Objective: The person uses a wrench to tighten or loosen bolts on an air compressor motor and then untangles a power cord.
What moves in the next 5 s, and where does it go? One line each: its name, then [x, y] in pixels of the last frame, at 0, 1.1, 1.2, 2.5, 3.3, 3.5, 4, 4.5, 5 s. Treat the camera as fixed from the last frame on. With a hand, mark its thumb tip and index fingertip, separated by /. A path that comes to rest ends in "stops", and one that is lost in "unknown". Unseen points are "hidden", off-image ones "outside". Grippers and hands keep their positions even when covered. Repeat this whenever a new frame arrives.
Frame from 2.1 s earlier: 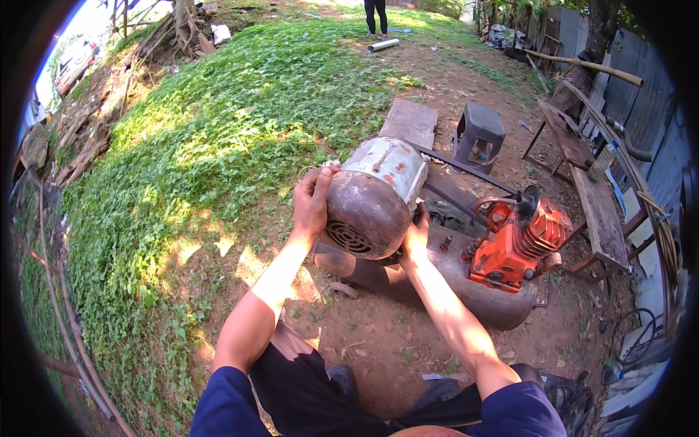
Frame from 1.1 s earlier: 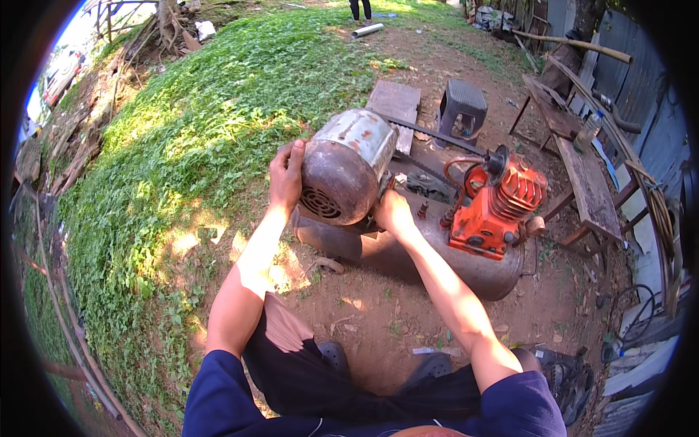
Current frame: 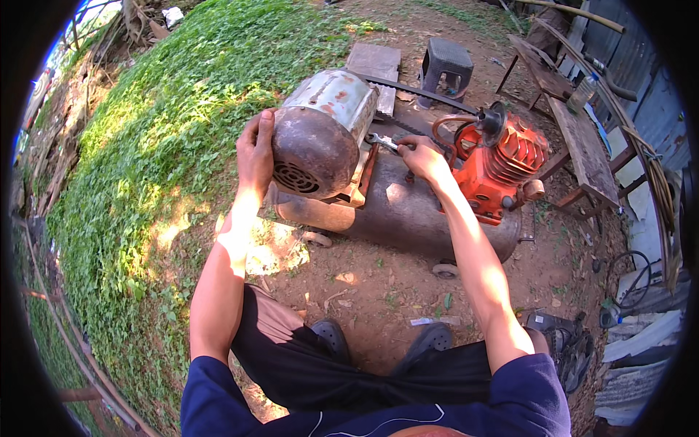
silver combination wrench: [391, 144] [385, 142] [386, 142] [394, 171] [447, 325] [457, 221] [246, 62] [324, 47] [302, 61]
left hand: [266, 112]/[279, 114] [268, 112]/[275, 113] [267, 112]/[275, 114] [300, 129]/[282, 136] [290, 154]/[285, 162] [225, 189]/[234, 226] [58, 149]/[61, 167] [189, 10]/[188, 19] outside
right hand: [401, 148]/[400, 144] [398, 152]/[395, 147] [398, 153]/[396, 148] [400, 171]/[407, 174] [435, 339]/[434, 340] [449, 232]/[449, 259] [233, 54]/[250, 86] [317, 46]/[294, 57] [301, 56]/[282, 65]

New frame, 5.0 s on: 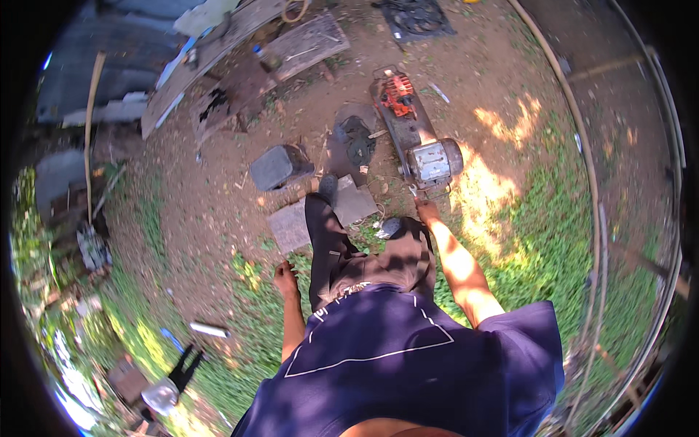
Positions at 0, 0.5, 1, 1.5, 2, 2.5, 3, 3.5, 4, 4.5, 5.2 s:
silver combination wrench: [415, 196] [399, 296] [362, 250] [364, 219] [400, 198] [428, 191] [432, 187] [435, 187] [427, 184] [426, 182] [425, 178]
left hand: [285, 257]/[289, 260] [254, 150]/[255, 154] [302, 142]/[298, 144] [339, 152]/[337, 147] [388, 160]/[398, 150] [401, 158]/[407, 150] [406, 158]/[410, 150] [397, 157]/[411, 149] [401, 168]/[417, 147] [408, 166]/[427, 147] [416, 167]/[432, 148]
right hand: [416, 195]/[419, 206] [398, 293]/[387, 299] [359, 248]/[350, 255] [364, 217]/[357, 221] [397, 197]/[398, 200] [425, 193]/[429, 196] [428, 191]/[432, 193] [432, 188]/[437, 189] [422, 184]/[423, 187] [422, 182]/[418, 182] [423, 178]/[418, 172]

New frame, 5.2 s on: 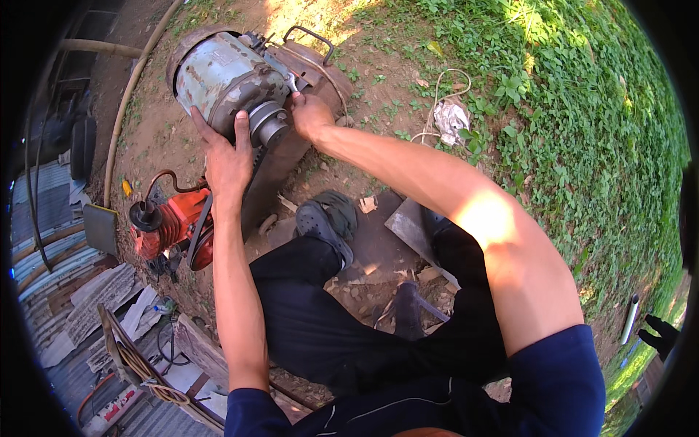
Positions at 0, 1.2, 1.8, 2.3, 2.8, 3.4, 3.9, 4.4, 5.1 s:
silver combination wrench: [294, 88] [299, 77] [299, 88] [306, 71] [301, 73] [306, 74] [323, 73] [318, 61] [297, 69]
left hand: [243, 113]/[188, 111] [243, 114]/[187, 114] [241, 115]/[187, 115] [243, 112]/[187, 112] [247, 114]/[189, 113] [270, 142]/[192, 115] [294, 139]/[204, 107] [285, 136]/[196, 115] [278, 141]/[189, 120]
right hand: [292, 92]/[293, 109] [295, 79]/[320, 90] [300, 90]/[308, 113] [305, 74]/[326, 80] [302, 71]/[323, 64] [305, 78]/[328, 79] [314, 76]/[337, 79] [316, 64]/[347, 59] [293, 73]/[319, 56]

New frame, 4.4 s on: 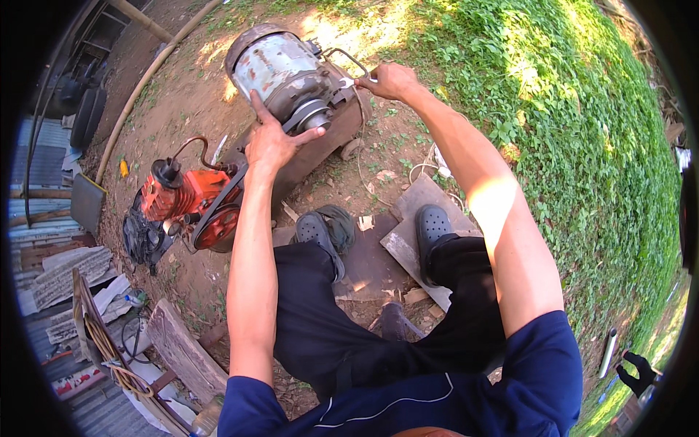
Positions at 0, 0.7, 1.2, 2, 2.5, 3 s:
silver combination wrench: [354, 82] [334, 85] [344, 90] [338, 93] stops
right hand: [354, 84]/[376, 87] [332, 87]/[353, 79] [342, 89]/[356, 91] [339, 97]/[356, 98] [345, 104]/[344, 100] [333, 93]/[346, 111]

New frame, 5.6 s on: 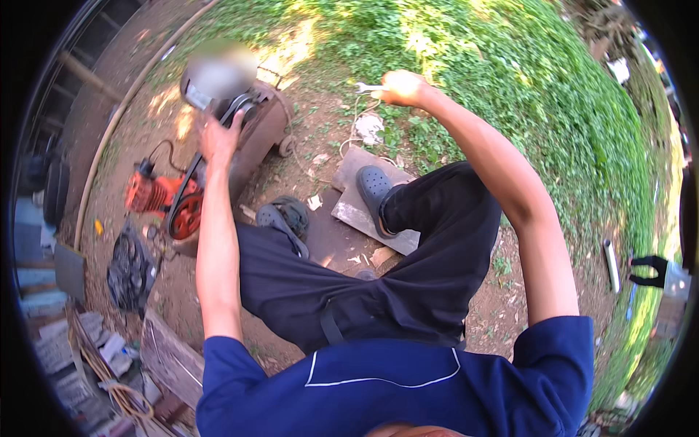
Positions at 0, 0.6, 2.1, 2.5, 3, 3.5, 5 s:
silver combination wrench: [375, 88] [298, 118] [256, 214] [258, 210] [263, 212] [261, 212] [251, 166]
off-white power cord: [355, 118] [355, 118] [353, 136] [355, 145] [356, 144] [344, 129] [304, 131]
left hand: [240, 114]/[206, 105] [218, 174]/[221, 190] [245, 187]/[257, 195] [253, 187]/[262, 193] [259, 188]/[269, 194] [261, 186]/[269, 193] [260, 152]/[265, 145]
right hand: [375, 99]/[391, 97] [308, 127]/[310, 121] [344, 152]/[359, 139] [346, 158]/[357, 153] [353, 157]/[356, 154] [340, 122]/[347, 123] [286, 132]/[295, 132]

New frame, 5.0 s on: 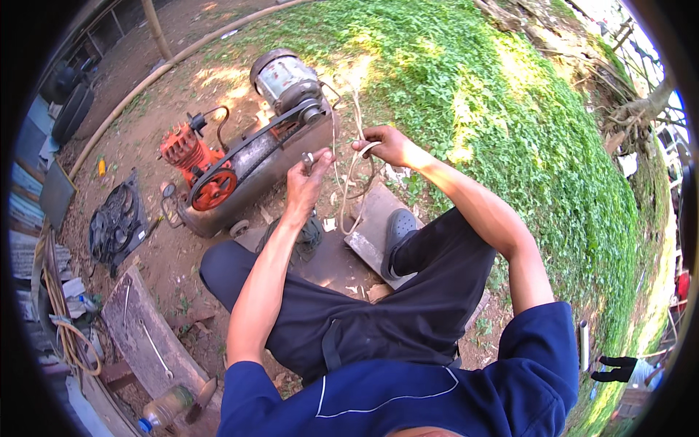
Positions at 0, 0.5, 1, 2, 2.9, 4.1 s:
silver combination wrench: [308, 163] [305, 164] [236, 150] [251, 159] [394, 100] [324, 55]
off-white power cord: [358, 151] [312, 154] [302, 169] [311, 165] [388, 137] [377, 86]
left hand: [325, 152]/[326, 149] [323, 162]/[314, 162] [247, 140]/[251, 152] [267, 149]/[256, 143] [410, 102]/[399, 103] [348, 52]/[347, 61]
right hand: [352, 144]/[356, 148] [326, 189]/[322, 178] [371, 168]/[390, 168] [417, 148]/[424, 148] [393, 144]/[386, 151] [413, 112]/[427, 91]

